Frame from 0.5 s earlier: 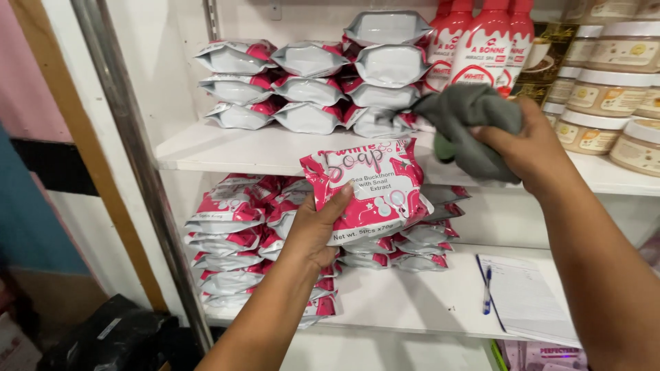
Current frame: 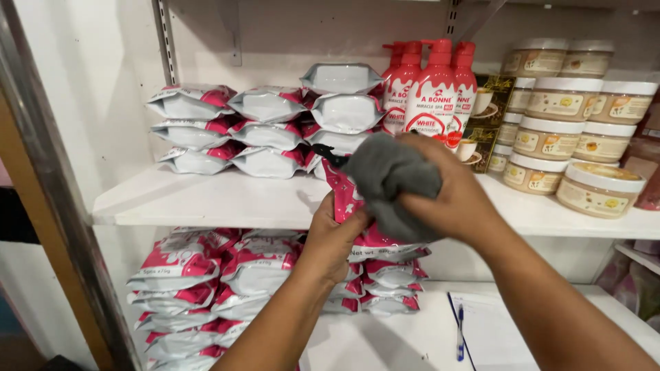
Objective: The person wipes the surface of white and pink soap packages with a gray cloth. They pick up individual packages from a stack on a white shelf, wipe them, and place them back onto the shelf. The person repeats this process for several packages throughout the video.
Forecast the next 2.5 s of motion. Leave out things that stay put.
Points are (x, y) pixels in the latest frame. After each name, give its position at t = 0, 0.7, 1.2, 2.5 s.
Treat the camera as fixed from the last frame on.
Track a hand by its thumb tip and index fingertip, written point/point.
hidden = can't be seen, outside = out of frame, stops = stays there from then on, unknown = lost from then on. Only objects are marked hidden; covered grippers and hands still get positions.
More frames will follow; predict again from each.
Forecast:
white and pink soap package: (369, 211) (362, 157) (341, 147) (270, 75)
gray cloth with black trim: (392, 183) (387, 113) (365, 111) (282, 108)
left hand: (368, 208)/(360, 182) (350, 150)/(340, 131) (330, 138)/(328, 122) (241, 88)/(275, 85)
right hand: (405, 202)/(397, 146) (390, 122)/(381, 84) (371, 118)/(360, 81) (291, 127)/(273, 95)

